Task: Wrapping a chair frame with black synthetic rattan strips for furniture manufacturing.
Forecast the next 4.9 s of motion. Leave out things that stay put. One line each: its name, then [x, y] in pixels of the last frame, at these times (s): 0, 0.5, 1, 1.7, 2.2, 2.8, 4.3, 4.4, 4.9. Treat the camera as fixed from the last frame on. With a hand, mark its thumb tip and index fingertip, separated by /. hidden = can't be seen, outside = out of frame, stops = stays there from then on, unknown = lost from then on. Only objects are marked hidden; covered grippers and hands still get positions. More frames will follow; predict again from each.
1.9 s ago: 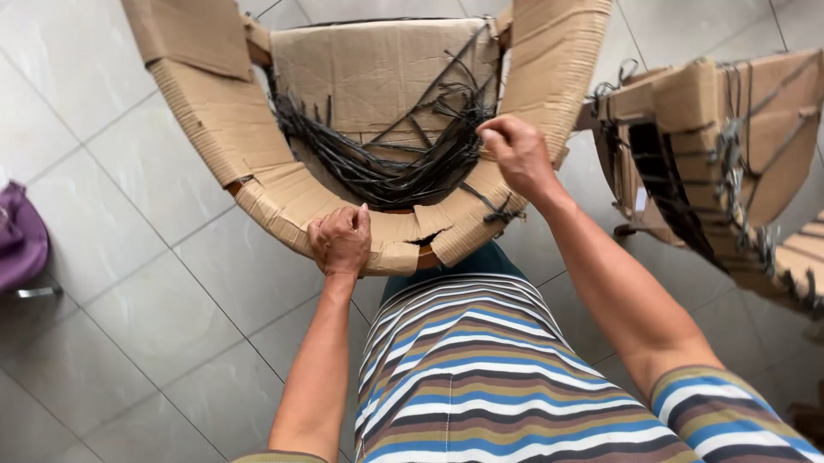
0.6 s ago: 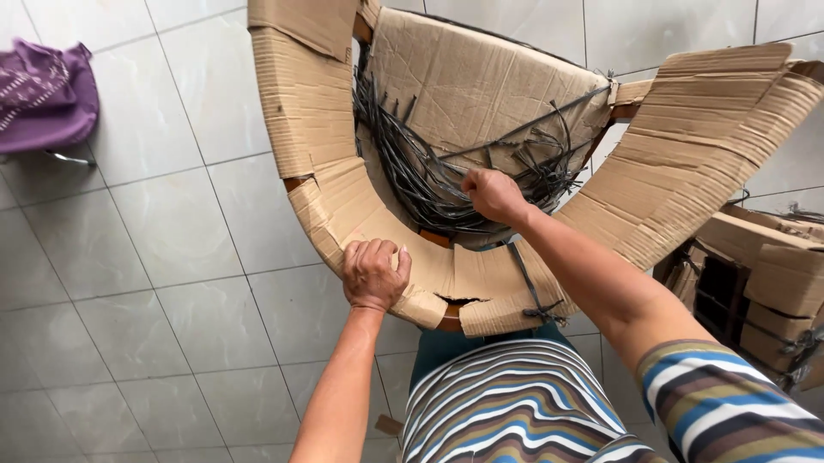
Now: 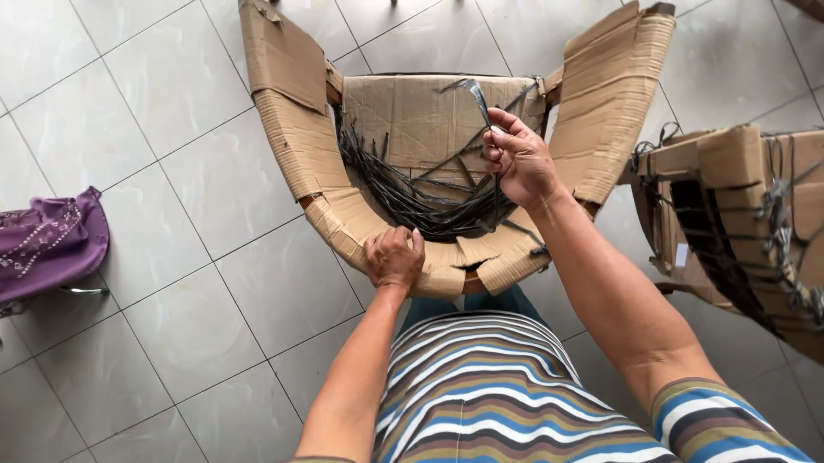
black synthetic rattan strip: [493, 148] [461, 242] [511, 268] [510, 283] [490, 280] [519, 305] hidden hidden [464, 243]
left hand: [414, 233]/[409, 239] [448, 201]/[458, 203] [447, 192]/[456, 202] [470, 232]/[476, 231] [464, 222]/[454, 236] [501, 255]/[482, 267] [466, 242]/[461, 254] [470, 242]/[465, 255] [464, 230]/[464, 238]
right hand: [492, 132]/[491, 113] [472, 260]/[466, 251] [564, 315]/[559, 313] [538, 285]/[557, 259] [504, 297]/[494, 293] [542, 335]/[543, 331] [492, 256]/[487, 257] [491, 255]/[485, 256] [509, 264]/[495, 262]

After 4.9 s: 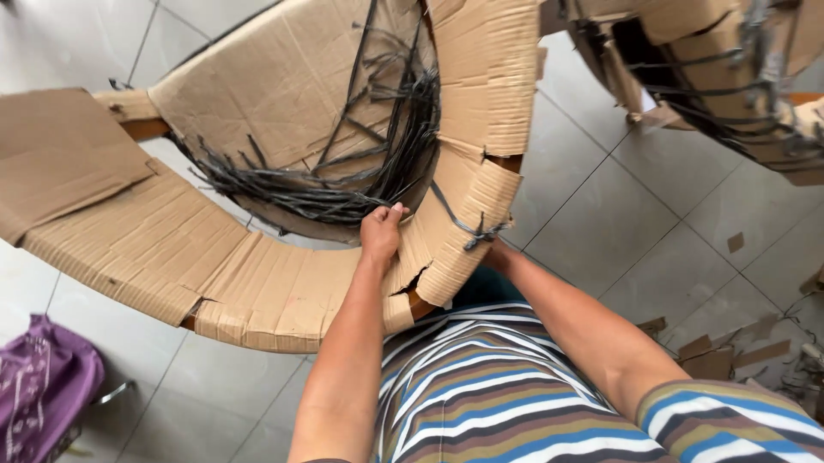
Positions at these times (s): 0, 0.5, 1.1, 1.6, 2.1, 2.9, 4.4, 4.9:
black synthetic rattan strip: [407, 216] [473, 266] [453, 282] [458, 284] [459, 279] [450, 264] [449, 269] [472, 286]
left hand: [399, 205]/[405, 211] [413, 230]/[412, 235] [458, 273]/[468, 267] [460, 266]/[444, 279] [465, 258]/[451, 264] [458, 232]/[442, 245] [418, 270]/[420, 265] [474, 304]/[477, 298]
right hand: [465, 213]/[450, 216] [477, 266]/[471, 272] [458, 301]/[457, 302] [478, 293]/[472, 275] [478, 288]/[473, 278] [465, 285]/[457, 278] [478, 283]/[474, 283] [482, 276]/[476, 280]

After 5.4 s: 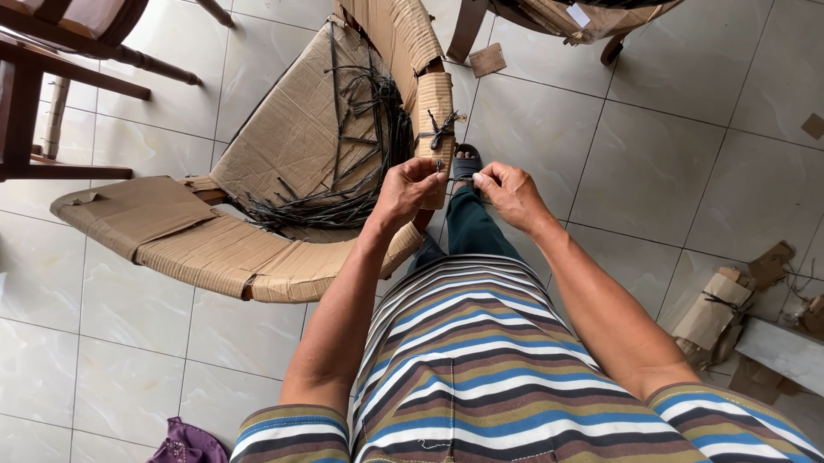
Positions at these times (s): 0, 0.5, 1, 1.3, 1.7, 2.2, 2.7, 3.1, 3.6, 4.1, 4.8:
black synthetic rattan strip: [453, 179] [441, 174] [444, 172] [444, 175] [434, 165] [433, 166] [434, 174] [434, 177] [436, 180] [439, 182] [447, 181]
left hand: [450, 176]/[446, 165] [448, 178]/[450, 170] [445, 174]/[444, 173] [441, 167]/[441, 165] [431, 169]/[422, 152] [434, 178]/[422, 154] [432, 178]/[426, 164] [431, 184]/[427, 180] [430, 183]/[426, 188] [427, 191]/[421, 196] [440, 177]/[436, 177]
right hand: [476, 175]/[476, 184] [441, 156]/[445, 170] [452, 165]/[449, 169] [450, 175]/[449, 173] [440, 170]/[440, 161] [438, 167]/[434, 166] [439, 171]/[436, 175] [439, 172]/[435, 177] [442, 177]/[442, 177] [457, 178]/[461, 184] [456, 179]/[459, 186]

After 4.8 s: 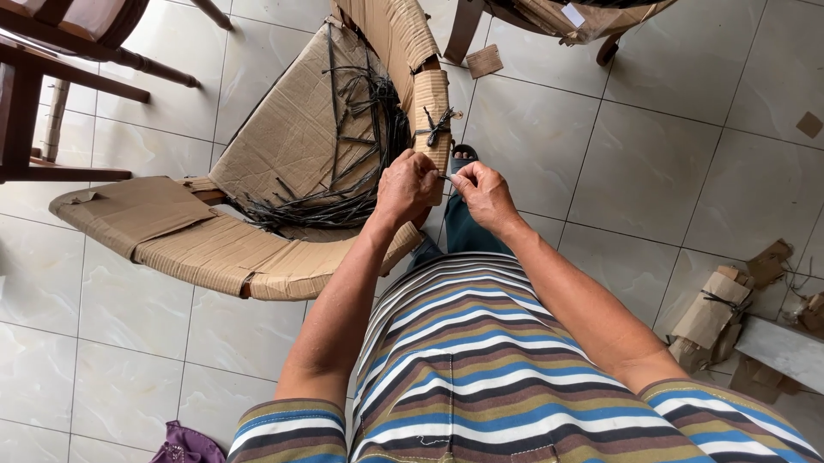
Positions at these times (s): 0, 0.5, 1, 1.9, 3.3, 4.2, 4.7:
black synthetic rattan strip: hidden hidden hidden hidden hidden [317, 154] [233, 95]
left hand: [437, 172]/[433, 172] [440, 179]/[439, 175] [436, 182]/[434, 179] [384, 239]/[372, 246] [319, 240]/[320, 256] [322, 244]/[319, 256] [328, 245]/[324, 255]
right hand: [453, 173]/[457, 181] [455, 174]/[458, 181] [459, 172]/[462, 181] [518, 191]/[517, 184] [379, 187]/[383, 184] [324, 158]/[321, 154] [237, 102]/[240, 104]

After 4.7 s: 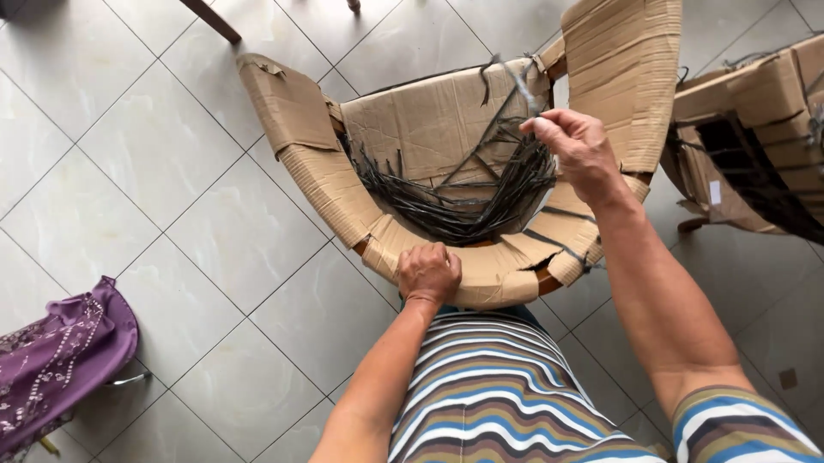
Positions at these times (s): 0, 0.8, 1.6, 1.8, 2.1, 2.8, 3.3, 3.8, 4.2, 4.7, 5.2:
black synthetic rattan strip: [532, 113] [510, 292] [565, 334] [567, 339] [625, 340] [598, 335] [610, 328] [543, 307] [548, 314] hidden hidden
left hand: [451, 256]/[442, 262] [505, 256]/[515, 261] [530, 249]/[534, 256] [534, 251]/[537, 257] [538, 239]/[532, 235] [526, 289]/[510, 296] [503, 293]/[494, 291] [525, 275]/[514, 277] [492, 274]/[486, 275] [473, 260]/[466, 262] [470, 249]/[456, 259]
right hand: [533, 122]/[527, 122] [518, 305]/[510, 310] [594, 389]/[578, 398] [599, 399]/[584, 404] [641, 410]/[626, 408] [687, 335]/[669, 337] [616, 334]/[655, 344] [559, 326]/[546, 328] [546, 345]/[538, 342] [494, 309]/[488, 316] [484, 302]/[476, 310]

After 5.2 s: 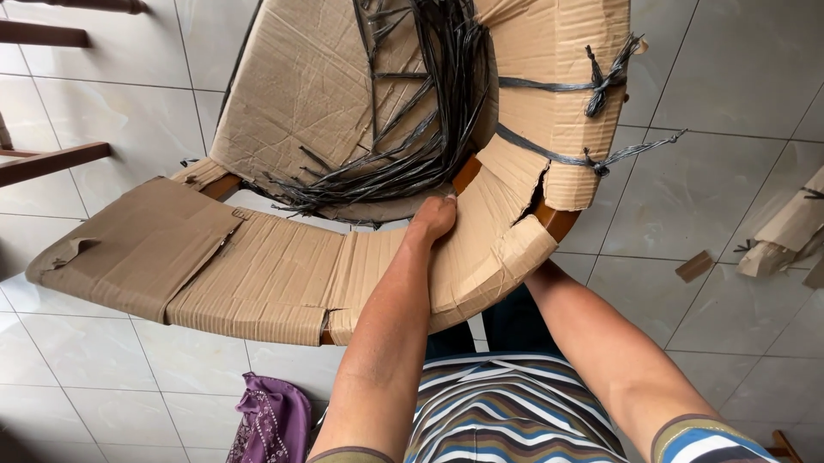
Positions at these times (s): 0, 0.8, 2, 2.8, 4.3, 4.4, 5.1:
black synthetic rattan strip: hidden [433, 188] [493, 265] [600, 291] [560, 290] [550, 252] [540, 243]
left hand: [452, 196]/[450, 208] [415, 165]/[422, 167] [477, 261]/[482, 250] [658, 358]/[667, 342] [554, 285]/[531, 294] [547, 281]/[525, 293] [540, 265]/[516, 272]
right hand: [509, 233]/[509, 241] [508, 244]/[505, 253] [530, 282]/[516, 268] [556, 278]/[537, 290] [590, 306]/[576, 282] [623, 314]/[607, 257] [533, 307]/[547, 269]

